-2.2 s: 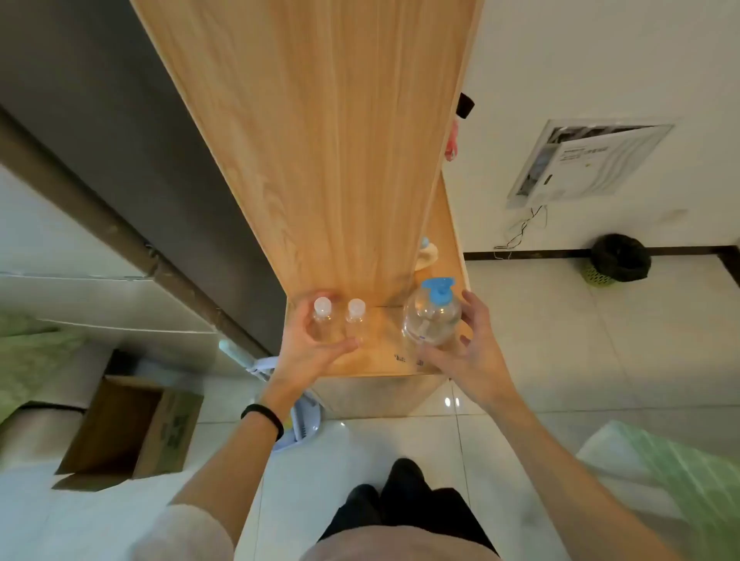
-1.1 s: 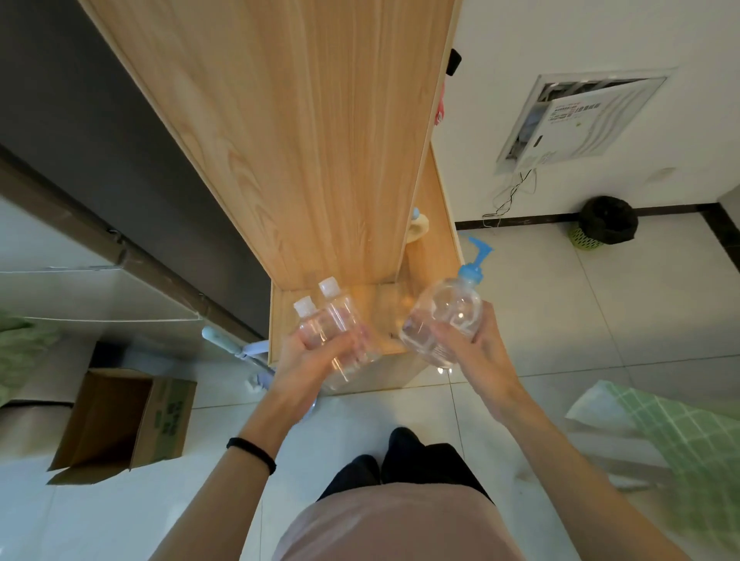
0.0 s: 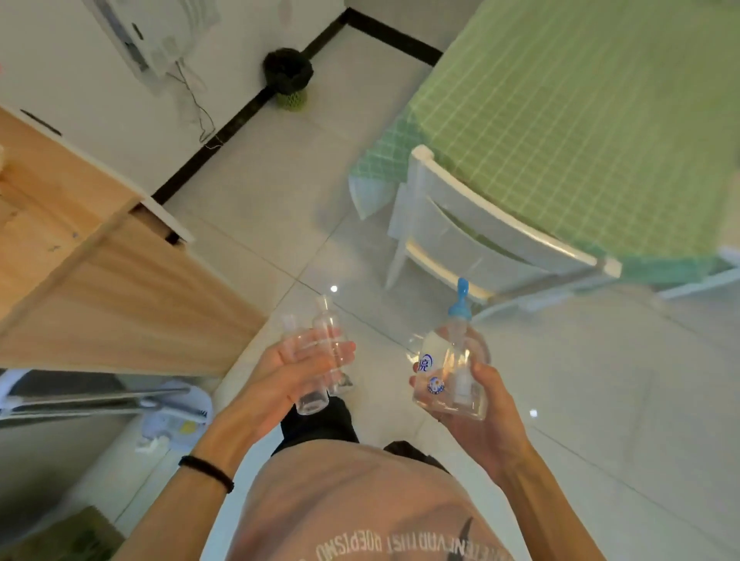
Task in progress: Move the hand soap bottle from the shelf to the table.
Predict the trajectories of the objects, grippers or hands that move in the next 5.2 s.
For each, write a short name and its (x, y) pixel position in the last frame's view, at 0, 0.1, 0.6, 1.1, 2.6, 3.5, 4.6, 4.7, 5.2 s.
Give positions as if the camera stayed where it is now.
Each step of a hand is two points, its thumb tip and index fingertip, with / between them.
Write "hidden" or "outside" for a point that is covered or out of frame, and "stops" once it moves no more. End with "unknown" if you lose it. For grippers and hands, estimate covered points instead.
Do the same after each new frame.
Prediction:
clear soap bottle with blue pump: (452, 368) (517, 410) outside outside outside outside outside outside outside
small clear plastic bottle: (303, 370) (369, 398) (644, 499) (678, 393) outside outside outside outside (675, 28)
small clear plastic bottle: (332, 347) (401, 380) (683, 513) (712, 407) outside outside outside outside (688, 12)
small white bottle cap: (289, 323) (361, 348) (663, 449) (696, 359) outside outside outside outside (669, 23)
small white bottle cap: (325, 303) (400, 332) (730, 475) outside outside outside outside outside outside
left hand: (344, 357)/(344, 331) (413, 386)/(406, 355) (710, 537)/(677, 492) (722, 415)/(707, 398) outside outside outside outside (686, 27)/(674, 14)
right hand: (458, 362)/(440, 341) (525, 407)/(495, 375) outside outside outside outside outside outside (694, 15)/outside

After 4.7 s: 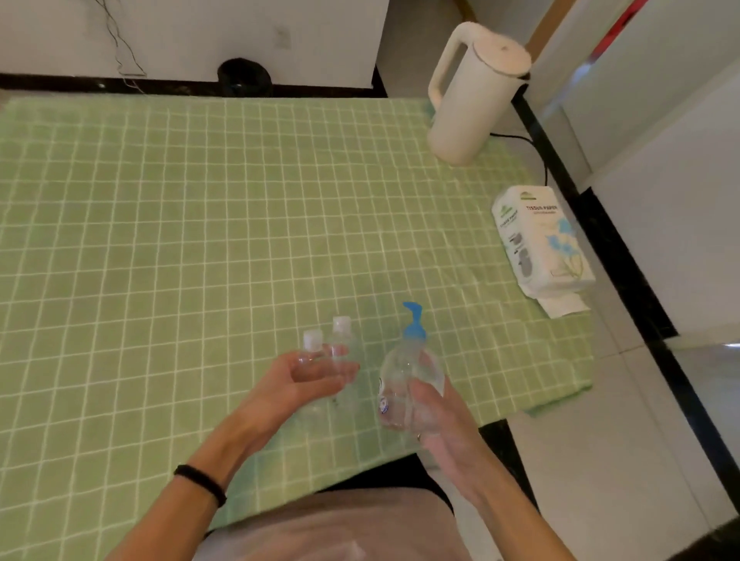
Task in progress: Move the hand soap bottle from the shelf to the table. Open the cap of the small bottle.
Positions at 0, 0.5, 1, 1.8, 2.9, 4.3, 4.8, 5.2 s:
clear soap bottle with blue pump: (410, 384) (449, 261) (441, 250) (450, 264) stops
small clear plastic bottle: (314, 377) (390, 268) (385, 255) (383, 273) (400, 287) (410, 308) stops
small clear plastic bottle: (345, 364) (411, 264) (408, 255) (409, 261) stops
small white bottle cap: (312, 339) (388, 256) (389, 240) (390, 260) (409, 272) (445, 300) stops
small white bottle cap: (342, 325) (417, 248) stops
left hand: (343, 385)/(351, 361) (409, 283)/(405, 256) (400, 271)/(397, 245) (387, 284)/(382, 259) (403, 302)/(390, 276) (417, 319)/(410, 291) stops
right hand: (401, 378)/(403, 351) (432, 279)/(447, 247) (427, 269)/(440, 230) (444, 270)/(460, 243) (458, 272)/(474, 250) (433, 299)/(433, 274) (433, 296)/(428, 288) (432, 295)/(431, 290)

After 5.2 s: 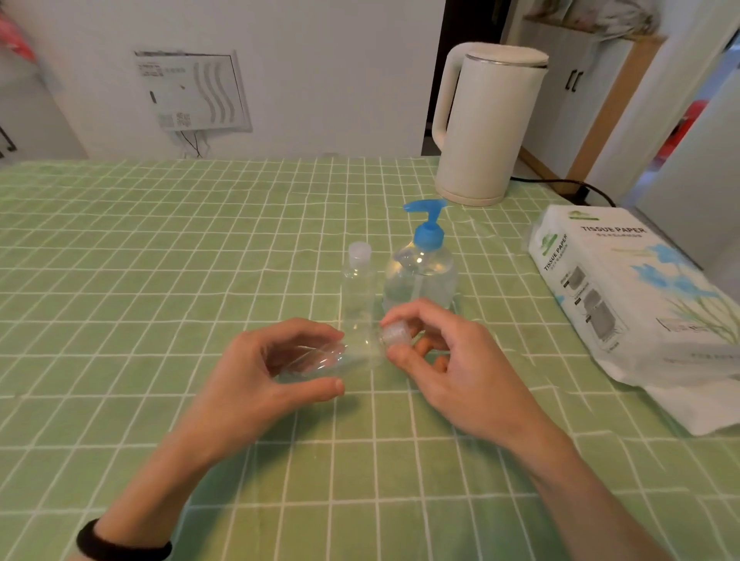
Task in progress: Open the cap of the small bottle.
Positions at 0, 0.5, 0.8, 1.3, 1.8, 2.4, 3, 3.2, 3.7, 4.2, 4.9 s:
small clear plastic bottle: (330, 356) (290, 315) (251, 311) (243, 302) stops
small clear plastic bottle: (358, 289) (358, 289) (358, 289) (358, 289) (358, 289) (358, 345) (350, 366) (348, 368) (348, 367) (356, 365) (335, 351)
small white bottle cap: (395, 335) (501, 314) (510, 323) hidden hidden (512, 327) (512, 327) (512, 327) (512, 327) (512, 327) hidden
small white bottle cap: (360, 252) (360, 252) (360, 252) (360, 252) (360, 252) (413, 327) (411, 347) (411, 351) (440, 337) (537, 335) (531, 339)
left hand: (347, 391)/(345, 335) (295, 331)/(288, 286) (259, 330)/(256, 290) (254, 329)/(219, 261) (370, 309)/(329, 248) (389, 366)/(378, 314) (375, 394)/(368, 340) (372, 396)/(367, 340) (371, 394)/(364, 338) (377, 399)/(365, 339) (362, 375)/(352, 331)
right hand: (386, 345)/(383, 334) (488, 317)/(495, 306) (508, 319)/(495, 301) (507, 309)/(512, 281) (462, 312)/(451, 303) (407, 338)/(410, 319) (404, 355)/(404, 310) (405, 362)/(406, 308) (426, 339)/(416, 317) (527, 337)/(530, 324) (388, 300)/(440, 220)

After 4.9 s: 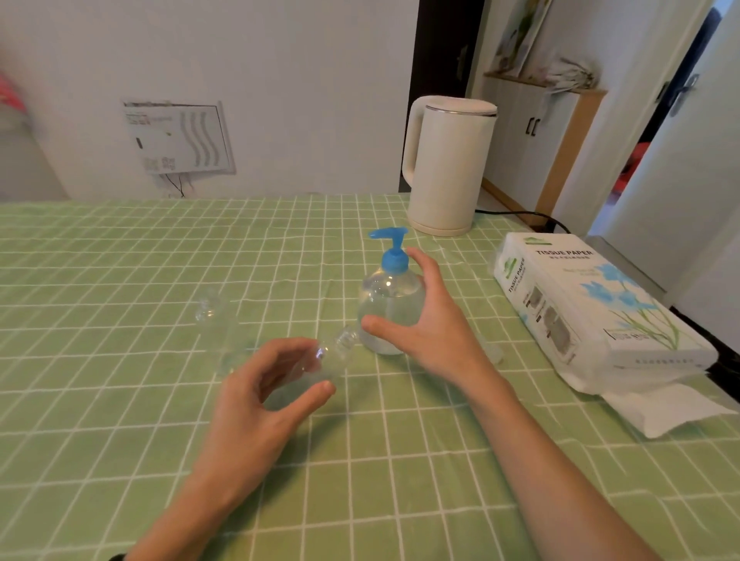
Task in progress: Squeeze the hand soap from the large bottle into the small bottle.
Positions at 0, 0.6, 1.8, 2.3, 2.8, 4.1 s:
clear soap bottle with blue pump: (391, 307) (391, 341) stops
small clear plastic bottle: (308, 370) (307, 363) (320, 287) (316, 292) (318, 296) (318, 300)
left hand: (334, 393)/(324, 350) (329, 384)/(318, 344) (338, 307)/(327, 264) (335, 306)/(331, 265) (339, 310)/(328, 269) (335, 312)/(329, 272)
right hand: (358, 321)/(405, 247) (352, 356)/(389, 289) (380, 243)/(353, 251) (377, 271)/(343, 274) (381, 257)/(350, 263) (379, 266)/(353, 284)

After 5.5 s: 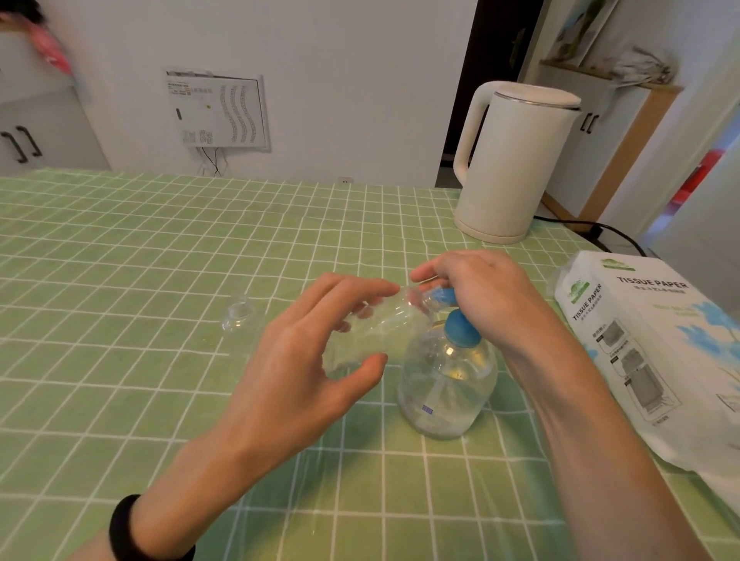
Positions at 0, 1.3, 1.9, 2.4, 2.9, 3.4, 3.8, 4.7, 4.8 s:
right hand: (436, 266)/(406, 276) (443, 265)/(409, 273) (445, 266)/(410, 272) (444, 266)/(412, 273) (442, 274)/(409, 277) (429, 282)/(400, 294) (436, 274)/(402, 286) (440, 279)/(402, 284) (442, 273)/(405, 280)

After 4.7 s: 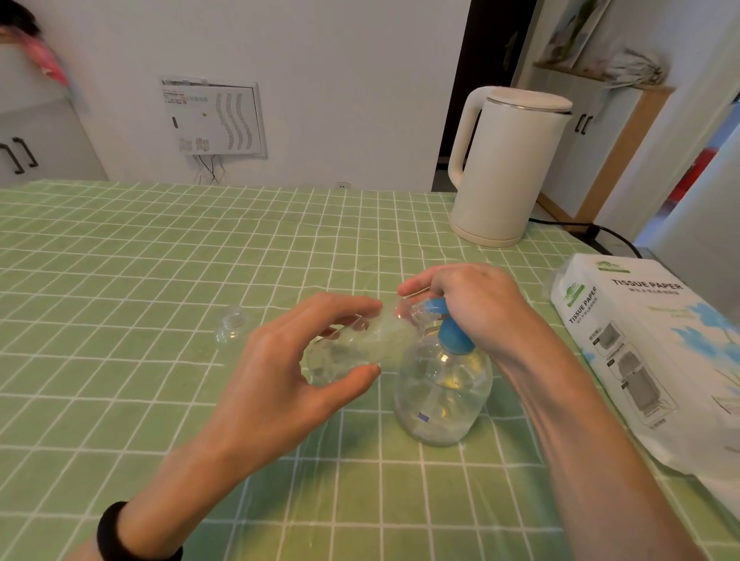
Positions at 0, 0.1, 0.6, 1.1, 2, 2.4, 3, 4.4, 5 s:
left hand: (380, 368)/(378, 305) (380, 364)/(378, 301) (378, 364)/(375, 304) (373, 364)/(375, 303) (371, 363)/(373, 301) (372, 363)/(374, 302) (371, 363)/(374, 305) stops
right hand: (434, 285)/(396, 292) (436, 280)/(399, 287) (435, 288)/(392, 281) (433, 295)/(393, 293) (436, 275)/(397, 277) (428, 271)/(398, 281) (433, 279)/(399, 290) (442, 276)/(405, 280) (449, 235)/(427, 254)

